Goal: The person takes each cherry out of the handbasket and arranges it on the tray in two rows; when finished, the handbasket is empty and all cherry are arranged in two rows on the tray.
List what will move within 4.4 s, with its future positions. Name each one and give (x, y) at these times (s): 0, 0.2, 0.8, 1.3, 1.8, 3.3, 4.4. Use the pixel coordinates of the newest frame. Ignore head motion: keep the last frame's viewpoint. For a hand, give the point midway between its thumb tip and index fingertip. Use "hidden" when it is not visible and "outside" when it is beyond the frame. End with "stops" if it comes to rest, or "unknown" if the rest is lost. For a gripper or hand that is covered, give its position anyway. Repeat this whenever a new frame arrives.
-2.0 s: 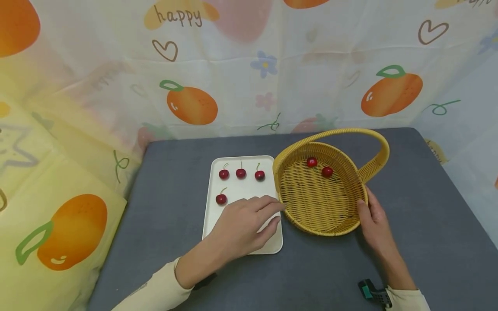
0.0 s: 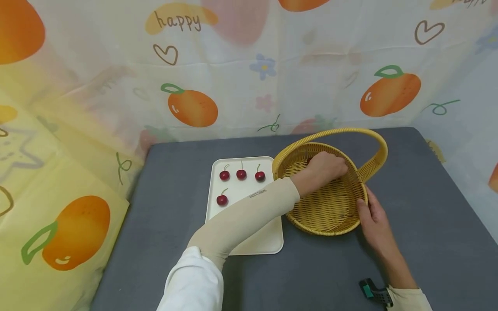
left hand: (329, 174) (330, 174) (330, 173) (330, 179) (317, 202) (236, 200) (235, 198)

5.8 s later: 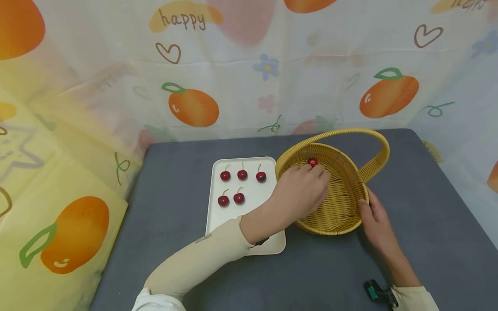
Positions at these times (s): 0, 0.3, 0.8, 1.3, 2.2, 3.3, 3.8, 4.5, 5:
red cherry: (313, 162) hidden hidden hidden hidden hidden hidden (286, 230) (241, 210)
left hand: (317, 183) (327, 173) (317, 168) (314, 168) (311, 173) (318, 176) (337, 199) (286, 235) (242, 213)

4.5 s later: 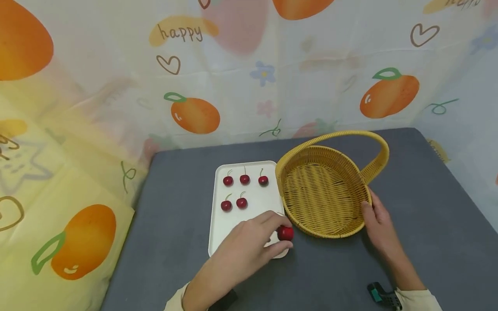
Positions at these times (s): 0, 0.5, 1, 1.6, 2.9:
red cherry: (286, 233) (243, 214) (250, 202) (265, 201) (264, 204)
left hand: (286, 238) (243, 217) (249, 205) (261, 201) (261, 200)

